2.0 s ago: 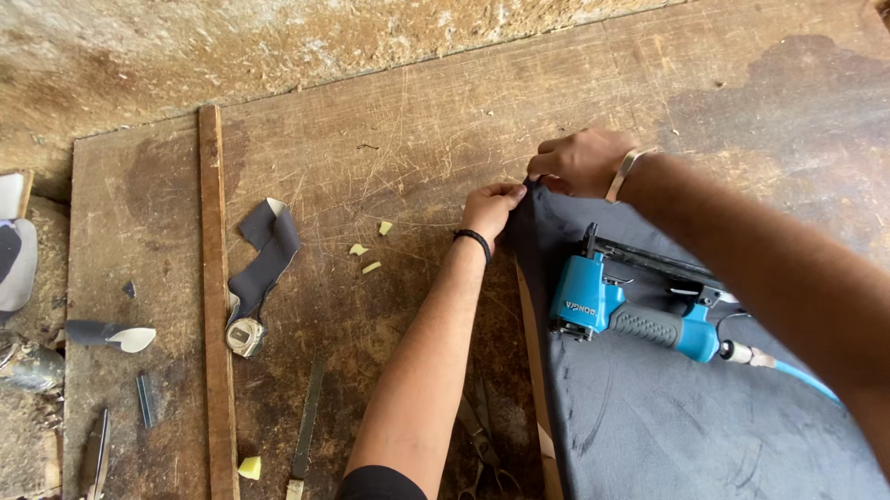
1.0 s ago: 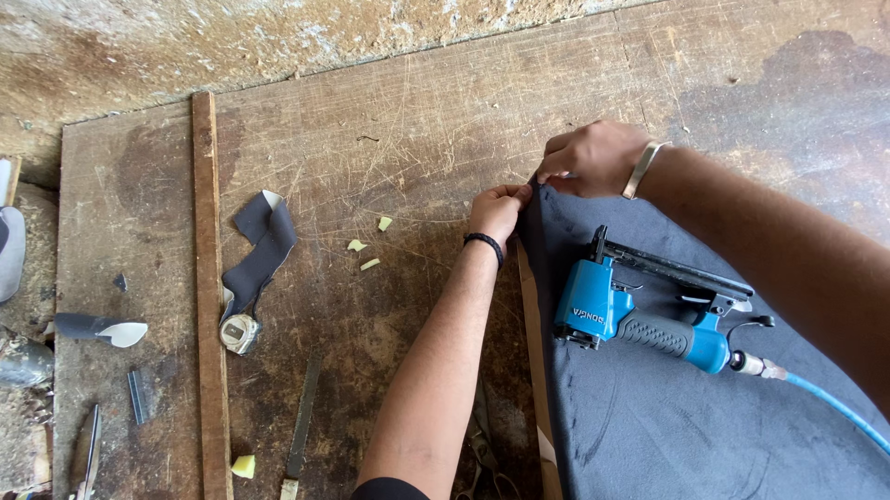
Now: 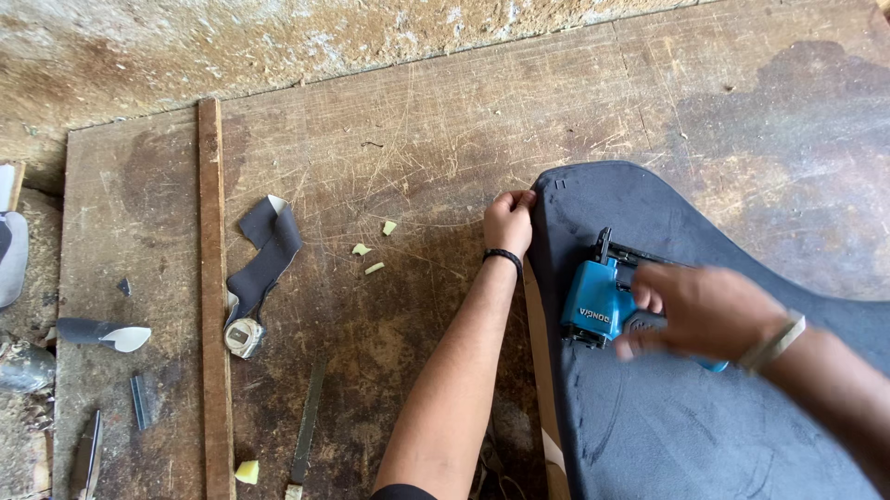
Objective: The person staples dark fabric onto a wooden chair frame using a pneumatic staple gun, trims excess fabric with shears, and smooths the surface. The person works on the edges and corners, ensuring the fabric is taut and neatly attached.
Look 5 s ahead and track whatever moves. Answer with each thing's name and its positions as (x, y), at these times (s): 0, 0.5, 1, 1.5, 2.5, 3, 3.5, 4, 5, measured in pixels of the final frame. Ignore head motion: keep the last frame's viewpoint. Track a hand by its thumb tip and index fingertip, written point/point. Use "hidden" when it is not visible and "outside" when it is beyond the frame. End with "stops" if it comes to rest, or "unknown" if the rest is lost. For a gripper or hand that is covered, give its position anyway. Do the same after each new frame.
blue pneumatic staple gun: (612, 299) (629, 185) (493, 141) (464, 161) (687, 259) (691, 246) (716, 310) outside outside
left hand: (529, 193)/(533, 198) (529, 194)/(527, 208) (550, 183)/(548, 199) (558, 186)/(557, 196) (544, 222)/(548, 238) (581, 331)/(583, 361) (590, 344)/(581, 380) (609, 468)/(598, 474) (584, 494)/(587, 486)
right hand: (628, 342)/(648, 307) (624, 216)/(649, 196) (550, 157)/(574, 156) (536, 172)/(552, 159) (707, 290)/(754, 297) (696, 267)/(745, 263) (724, 325)/(775, 313) outside/(756, 486) outside

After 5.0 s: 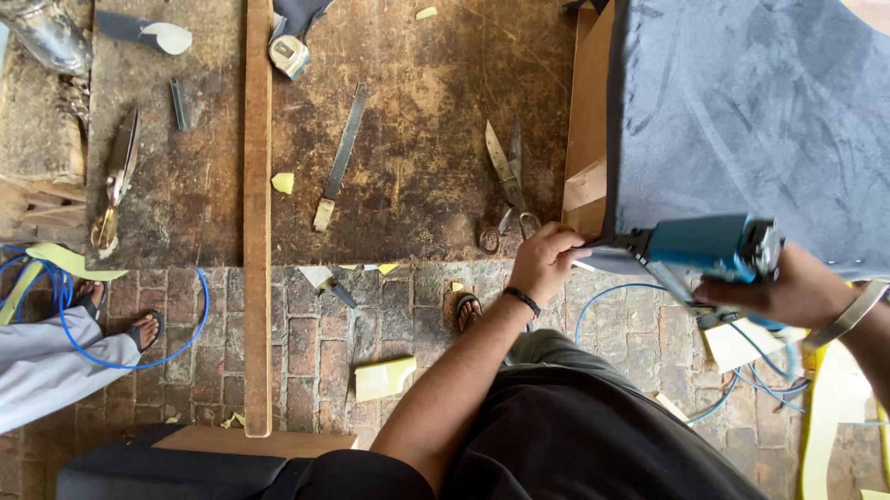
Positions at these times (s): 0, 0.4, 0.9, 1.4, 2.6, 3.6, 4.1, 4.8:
blue pneumatic staple gun: (709, 257) (644, 363) (516, 327) (498, 296) (659, 460) outside outside (867, 168)
wooden chair frame covered in dark fabric: (751, 132) (751, 132) (751, 132) (751, 132) (751, 132) (751, 132) (751, 132) (691, 248)
left hand: (582, 246)/(586, 238) (565, 245)/(567, 234) (555, 262)/(554, 235) (549, 248)/(560, 232) (745, 355)/(821, 317) outside outside (868, 403)/(871, 394)
right hand: (692, 296)/(686, 263) (628, 406)/(632, 374) (496, 358)/(539, 320) (483, 322)/(528, 300) (605, 439)/(645, 431) (829, 430)/(829, 427) outside (836, 195)/(840, 153)

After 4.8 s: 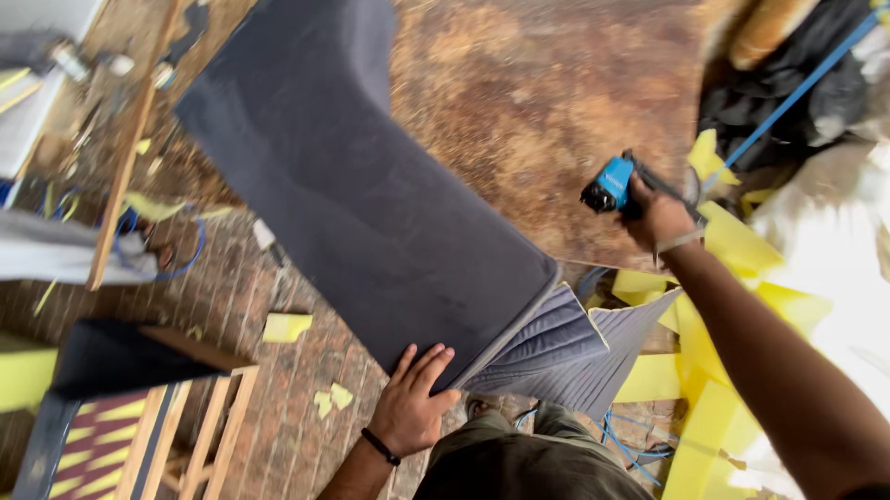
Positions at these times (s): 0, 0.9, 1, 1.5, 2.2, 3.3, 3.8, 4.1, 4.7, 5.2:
blue pneumatic staple gun: (623, 187) (485, 143) stops
wooden chair frame covered in dark fabric: (369, 208) (412, 235) (428, 239) (484, 195) (431, 113) (322, 37) (342, 40) (347, 28) (376, 56) (321, 61)
large metal shears: (244, 116) (244, 116) (244, 116) (244, 116) (244, 116) (244, 116) (244, 116) (285, 83) (224, 34) outside
left hand: (435, 400)/(449, 397) (477, 437)/(436, 379) (478, 444)/(446, 386) (456, 422)/(448, 367) (284, 258)/(253, 266) (216, 129)/(161, 113) (189, 110)/(199, 121) (287, 116)/(284, 117) (225, 74)/(223, 66) outside
right hand: (617, 222)/(630, 174) (532, 276)/(514, 273) (533, 288)/(514, 287) (592, 307)/(613, 313) (398, 249)/(434, 214) (265, 31)/(268, 22) (270, 8)/outside outside outside (229, 14)/outside

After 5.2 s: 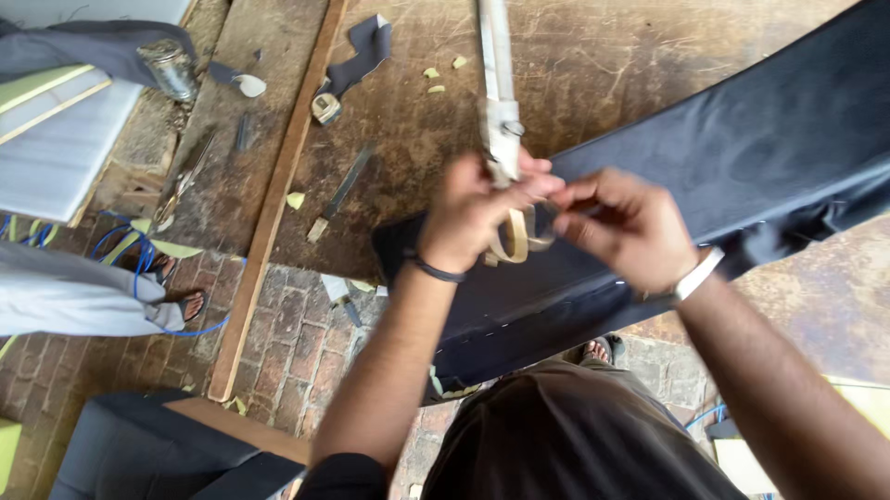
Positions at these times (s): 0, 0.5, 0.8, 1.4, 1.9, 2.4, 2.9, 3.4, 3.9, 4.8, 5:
large metal shears: (502, 136) (748, 282) (774, 342) (834, 324) (797, 302) (785, 291) (799, 282) (777, 288) (773, 282) (678, 354) (653, 385)
strip of dark excess fabric: hidden hidden hidden hidden hidden hidden (772, 453) (804, 482) (813, 497) outside outside
left hand: (534, 181)/(529, 171) (837, 379)/(812, 358) (784, 413)/(762, 391) (683, 353)/(700, 366) (688, 354)/(705, 361) (694, 363)/(705, 369) (713, 366)/(725, 375) (743, 387)/(748, 395) (751, 399)/(756, 409) (827, 462)/(794, 473) (846, 468)/(803, 486)
right hand: (574, 231)/(569, 208) (840, 408)/(755, 371) (876, 421)/(870, 403) outside (875, 383)/(889, 368) (873, 368)/(886, 351) (854, 359)/(866, 342) (857, 352)/(865, 335) (865, 347)/(872, 329) (751, 385)/(778, 356) (703, 409)/(737, 388)

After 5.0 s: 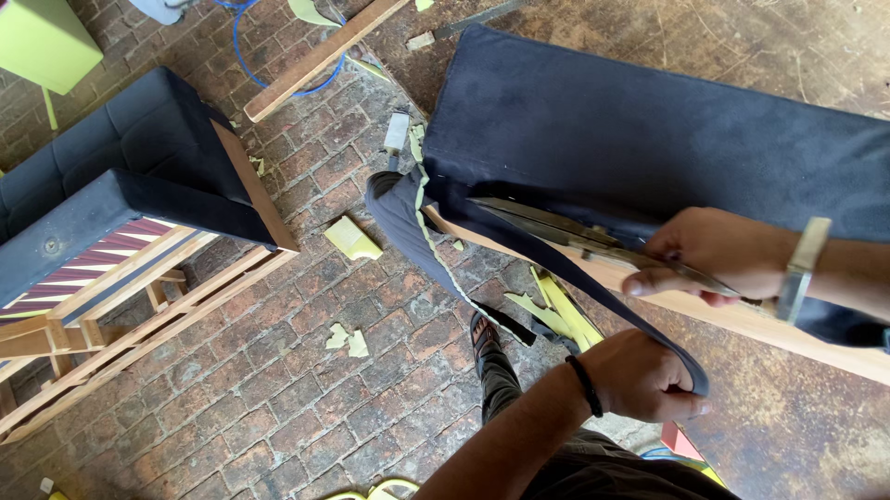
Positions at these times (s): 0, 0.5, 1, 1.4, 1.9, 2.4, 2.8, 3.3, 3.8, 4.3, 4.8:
large metal shears: (598, 246) (599, 268) (627, 284) (646, 298) (655, 291) (619, 302) (617, 314) (575, 296) (623, 355) (688, 393) (749, 317)
strip of dark excess fabric: (598, 292) (544, 289) (544, 289) (544, 289) (534, 281) (481, 258) (458, 273) (440, 255) (521, 285) (595, 313) (665, 338)
left hand: (702, 409)/(654, 407) (580, 359)/(564, 362) (443, 216)/(434, 214) (457, 229)/(446, 236) (501, 254)/(501, 281) (490, 263)/(486, 293) (450, 253)/(430, 275) (442, 271)/(433, 282) (516, 230)/(519, 222) (639, 192)/(634, 192) (663, 167)/(685, 90)
right hand: (623, 288)/(667, 298) (626, 303)/(665, 316) (684, 333)/(700, 337) (698, 341)/(735, 345) (712, 324)/(744, 340) (666, 340)/(719, 363) (681, 349)/(718, 380) (614, 333)/(639, 367) (637, 425)/(651, 432) (669, 444)/(672, 470) (753, 381)/(769, 380)

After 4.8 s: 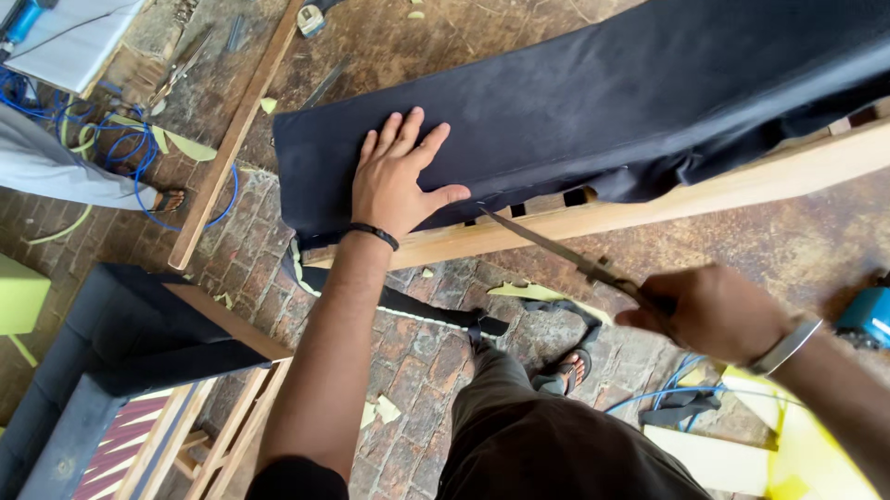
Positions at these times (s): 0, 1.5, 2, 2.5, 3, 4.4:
large metal shears: (598, 271) (622, 242) (804, 303) hidden hidden (813, 235)
left hand: (463, 194)/(442, 131) (432, 146)/(446, 134) (654, 222)/(651, 177) (659, 183)/(652, 184) (691, 208)/(691, 204) (677, 254)/(701, 246)
right hand: (618, 326)/(640, 314) (660, 298)/(679, 295) (809, 380)/(830, 379) unknown

